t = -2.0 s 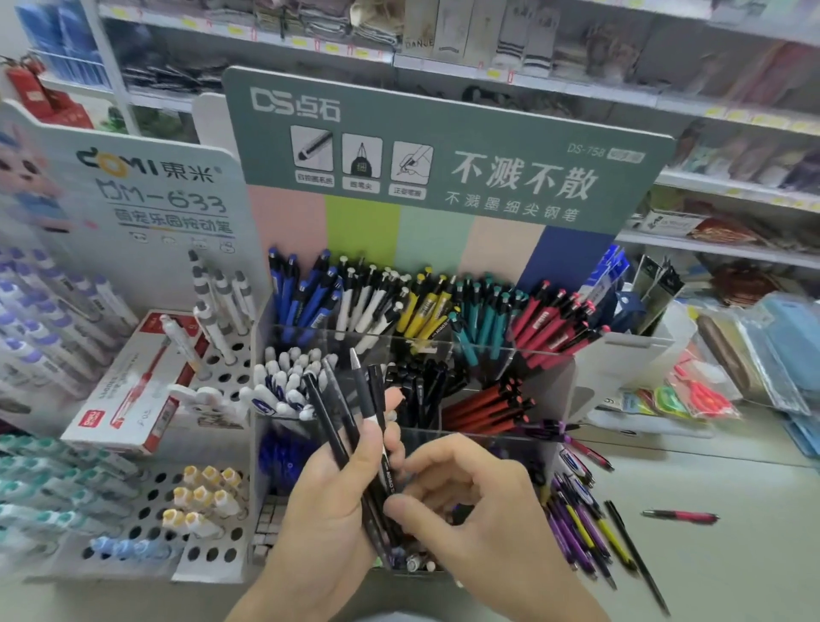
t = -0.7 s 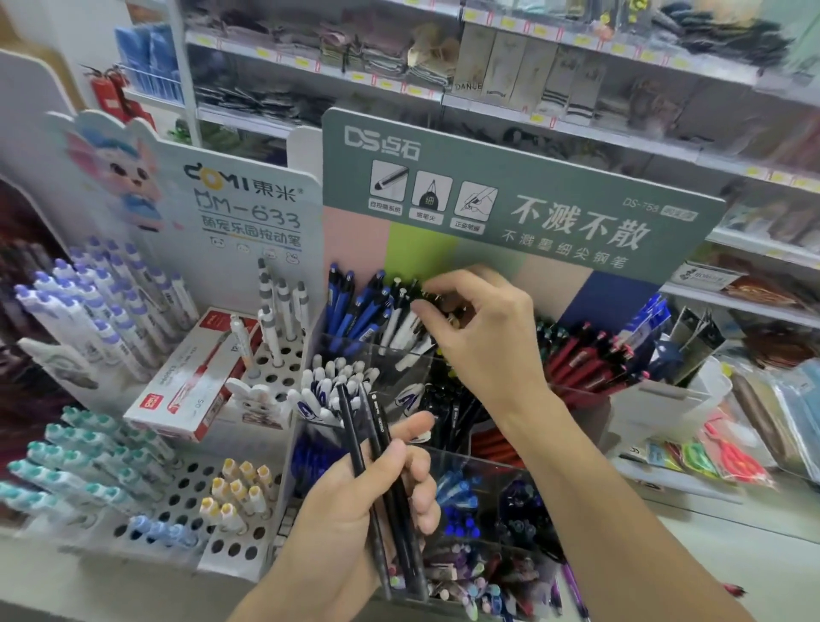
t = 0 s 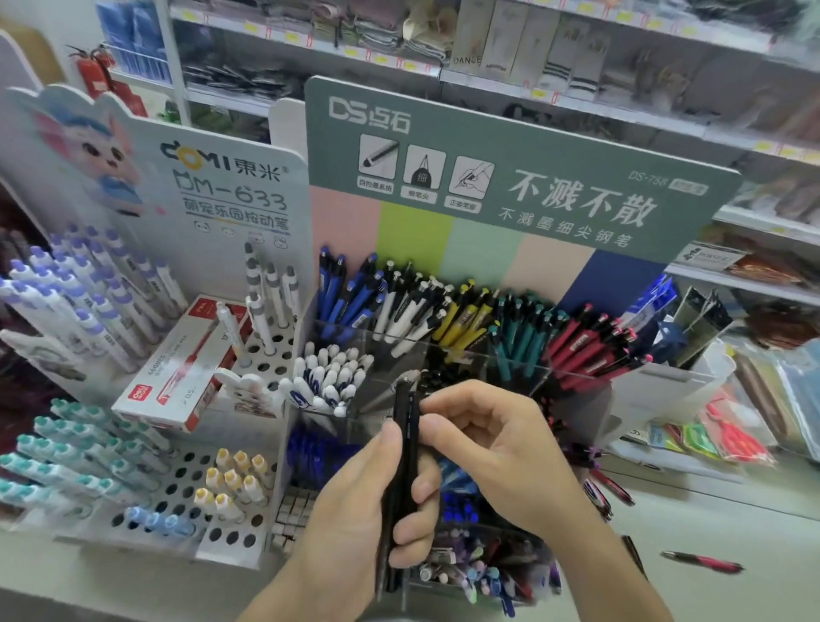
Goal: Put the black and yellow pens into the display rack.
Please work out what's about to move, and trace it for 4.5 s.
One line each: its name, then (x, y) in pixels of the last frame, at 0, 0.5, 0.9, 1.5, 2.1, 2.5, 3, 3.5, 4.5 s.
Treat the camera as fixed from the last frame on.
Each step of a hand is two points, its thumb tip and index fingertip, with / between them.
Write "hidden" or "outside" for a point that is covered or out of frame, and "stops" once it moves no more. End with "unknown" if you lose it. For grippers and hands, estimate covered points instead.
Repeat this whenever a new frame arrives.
bunch of black pens: (401, 477) (447, 470) (467, 470) (474, 419) (443, 465) (479, 452) (505, 446) (475, 406) (460, 391)
left hand: (403, 426)/(432, 476) (468, 459)/(483, 469) (491, 475)/(503, 488) (435, 425)/(436, 415) (482, 477)/(463, 449) (431, 415)/(432, 428) (431, 438)/(457, 454) (433, 421)/(443, 364) (444, 418)/(437, 368)
right hand: (423, 414)/(420, 406) (471, 443)/(474, 415) (490, 457)/(481, 439) (563, 450)/(543, 434) (497, 460)/(516, 439) (546, 451)/(540, 448) (538, 431)/(532, 428) (479, 411)/(480, 401) (461, 414)/(480, 376)

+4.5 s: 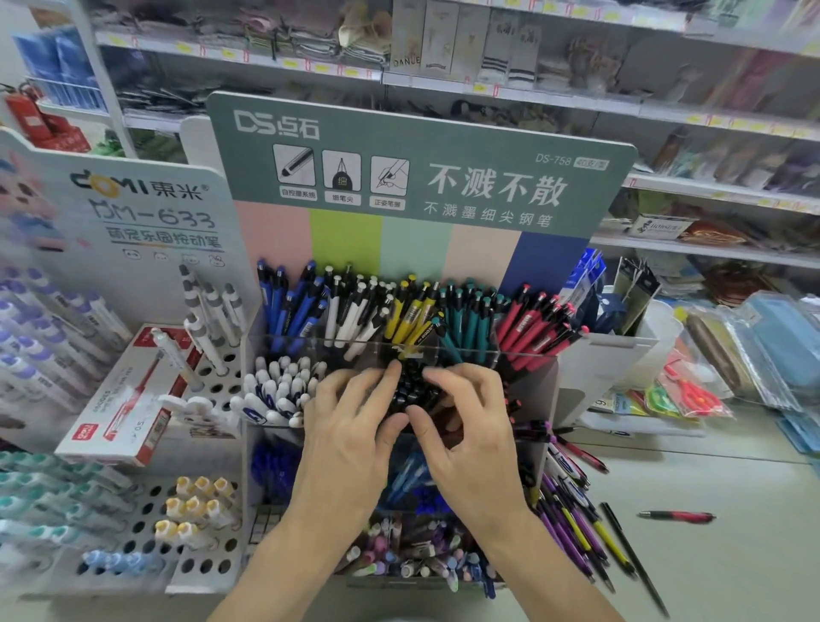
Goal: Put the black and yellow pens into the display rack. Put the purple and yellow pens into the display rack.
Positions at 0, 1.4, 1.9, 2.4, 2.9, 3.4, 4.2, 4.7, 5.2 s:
thin black pen: (634, 558) (649, 546) (615, 534) (608, 547) (607, 576) outside stops
red pen with black grip: (678, 517) (678, 517) (678, 517) (672, 502) (605, 505) hidden hidden hidden hidden
bunch of assorted pens: (577, 519) (577, 519) (577, 514) (566, 513) (568, 512) (561, 529) (555, 559) (556, 560) (597, 568)
left hand: (399, 414)/(390, 365) (617, 599)/(620, 585) (573, 529)/(540, 493) (565, 501)/(509, 476) (559, 523)/(504, 476) (567, 515)/(539, 534) (578, 524)/(536, 546) (593, 552)/(552, 554) (632, 593)/(616, 576)
right hand: (416, 407)/(430, 367) (633, 553)/(642, 543) (623, 566)/(618, 552) (636, 512)/(653, 503) (591, 536)/(596, 500) (578, 540)/(573, 518) (575, 561)/(568, 538) (580, 548)/(571, 551) (598, 511)/(595, 478)

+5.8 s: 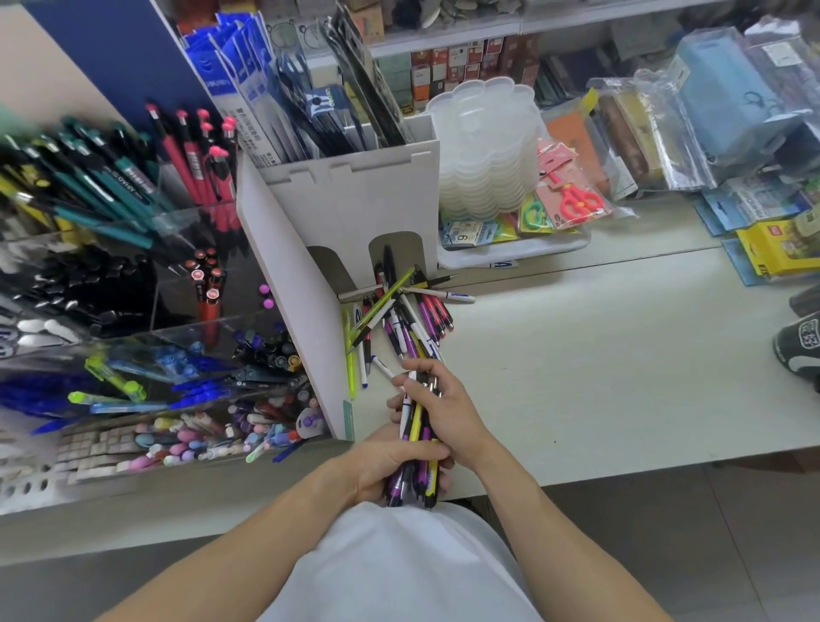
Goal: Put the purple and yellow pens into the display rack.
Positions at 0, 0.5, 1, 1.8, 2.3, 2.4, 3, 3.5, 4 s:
bunch of assorted pens: (415, 439) (420, 422) (399, 426) (16, 513) (3, 481) (10, 468) (32, 453) (11, 476) outside
pair of yellow pens: hidden hidden (422, 462) (58, 507) outside outside (21, 439) (27, 444) (16, 393)
pair of white and blue pens: hidden hidden (374, 349) outside outside outside (2, 370) (1, 388) outside
left hand: (452, 462)/(449, 456) (466, 416)/(451, 423) (441, 416)/(457, 414) outside/(96, 489) outside/(94, 447) outside/(98, 418) (41, 413)/(90, 392) (33, 447)/(81, 409) outside/(36, 440)
right hand: (404, 381)/(402, 367) (444, 349)/(440, 324) (424, 392)/(431, 361) (63, 435)/(83, 357) outside outside outside/(14, 374) (19, 411)/(18, 392) (11, 345)/(41, 327)

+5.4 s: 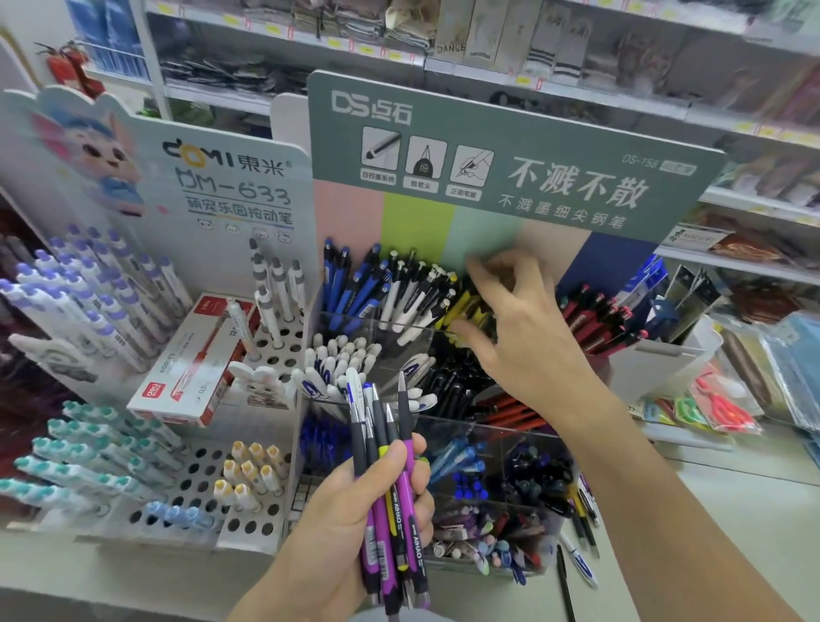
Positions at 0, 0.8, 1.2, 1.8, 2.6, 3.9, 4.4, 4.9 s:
bunch of assorted pens: (387, 494) (407, 531) (407, 529) (402, 537) (401, 538) (389, 546) (368, 544) (369, 538)
bunch of purple pens: hidden (442, 511) (450, 535) (446, 532) (412, 594) (423, 538) (402, 537) (425, 508)
pair of white and blue pens: (361, 410) (391, 443) (385, 443) (396, 456) (405, 471) (391, 476) (355, 470) (355, 501)
left hand: (416, 452)/(436, 444) (449, 498)/(472, 506) (439, 488)/(442, 487) (420, 479)/(460, 505) (413, 497)/(443, 497) (425, 493)/(451, 539) (407, 490)/(426, 533) (379, 489)/(417, 503)
right hand: (458, 318)/(478, 256) (432, 427)/(430, 441) (428, 470)/(427, 460) (448, 461)/(452, 472) (418, 511)/(433, 503) (445, 461)/(454, 456) (405, 471)/(435, 455) (429, 432)/(433, 469)

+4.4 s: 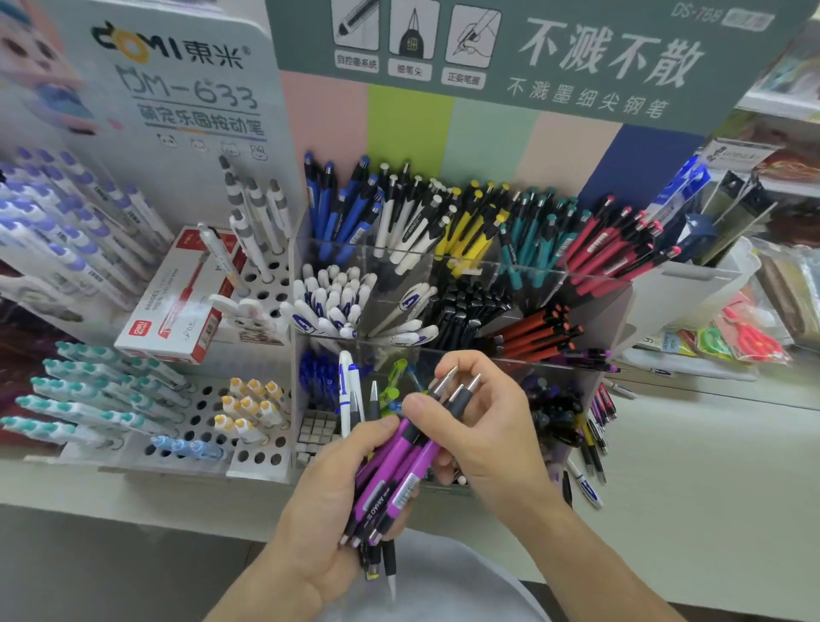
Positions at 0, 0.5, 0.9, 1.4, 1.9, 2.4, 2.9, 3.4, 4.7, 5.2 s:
red pen with black grip: hidden hidden hidden hidden (388, 502) (407, 435) (397, 412) (408, 380) (492, 383) (515, 376)
bunch of assorted pens: (365, 475) (368, 469) (396, 484) (400, 487) (383, 492) (394, 468) (386, 431) (395, 379) (481, 386) (499, 378)
bunch of purple pens: (400, 468) (424, 439) (440, 470) (437, 499) (488, 434) (490, 410) (524, 362) (489, 472) (575, 409) (650, 381)
pair of white and blue pens: (350, 404) (352, 434) (387, 445) (393, 446) (371, 454) (385, 413) (372, 390) (388, 343) (452, 355) (480, 346)
left hand: (404, 422)/(426, 464) (375, 421)/(417, 435) (408, 454)/(430, 431) (424, 459)/(438, 422) (400, 455)/(411, 466) (453, 424)/(458, 413) (434, 409)/(444, 421) (467, 404)/(454, 392) (537, 380)/(534, 362) (552, 370)/(559, 373)
right hand: (401, 404)/(434, 388) (427, 364)/(432, 401) (419, 390)/(409, 399) (413, 438)/(423, 441) (508, 371)/(500, 398) (502, 356)/(505, 365) (515, 313)/(480, 374) (426, 457)/(455, 503) (627, 369)/(591, 402) (692, 342)/(677, 377)

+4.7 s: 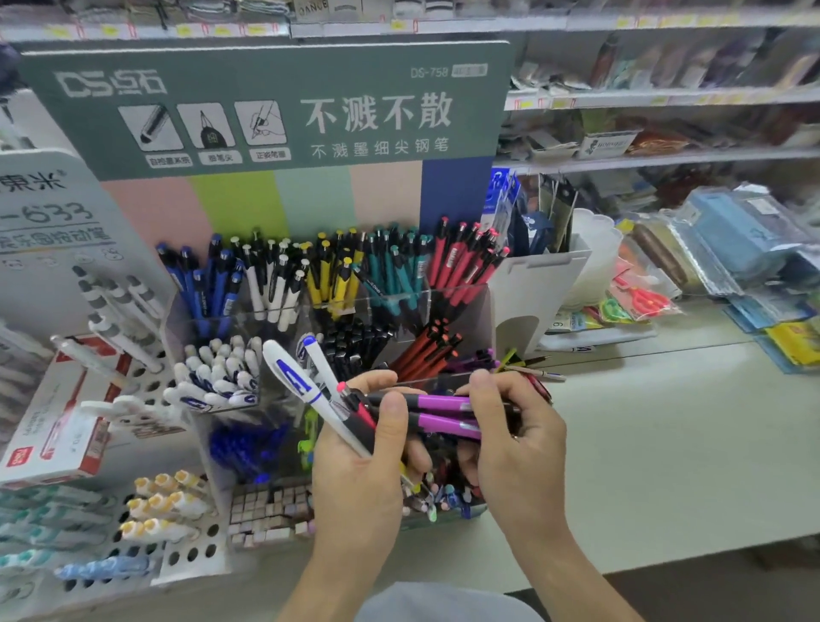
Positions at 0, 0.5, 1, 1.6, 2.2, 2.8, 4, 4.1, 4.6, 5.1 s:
red pen with black grip: (363, 410) (388, 398) (424, 365) (399, 378) (401, 400) (407, 441) hidden hidden hidden (241, 512)
bunch of assorted pens: (352, 417) (373, 404) (407, 371) (384, 383) (398, 425) (393, 464) (401, 473) (403, 496) (313, 534) (255, 528)
bunch of purple pens: (442, 413) (517, 367) (510, 326) (473, 347) (459, 345) (467, 328) stops
pair of white and blue pens: (318, 395) (348, 379) (396, 349) (370, 361) (381, 395) (381, 432) (407, 423) (414, 434) (369, 397) (274, 364)
left hand: (397, 397)/(402, 380) (415, 383)/(431, 383) (443, 366)/(457, 353) (422, 371)/(440, 375) (426, 395)/(435, 389) (401, 422)/(436, 441) (416, 414)/(435, 448) (425, 430)/(446, 464) (350, 450)/(378, 479) (258, 480)/(273, 437)
right hand: (476, 364)/(457, 402) (540, 324)/(535, 357) (536, 291)/(540, 314) (453, 353)/(486, 314) (455, 358)/(468, 336) (414, 382)/(414, 369) (434, 384)/(440, 374) (425, 379)/(415, 358) (406, 338)/(400, 332) (289, 341)/(282, 336)

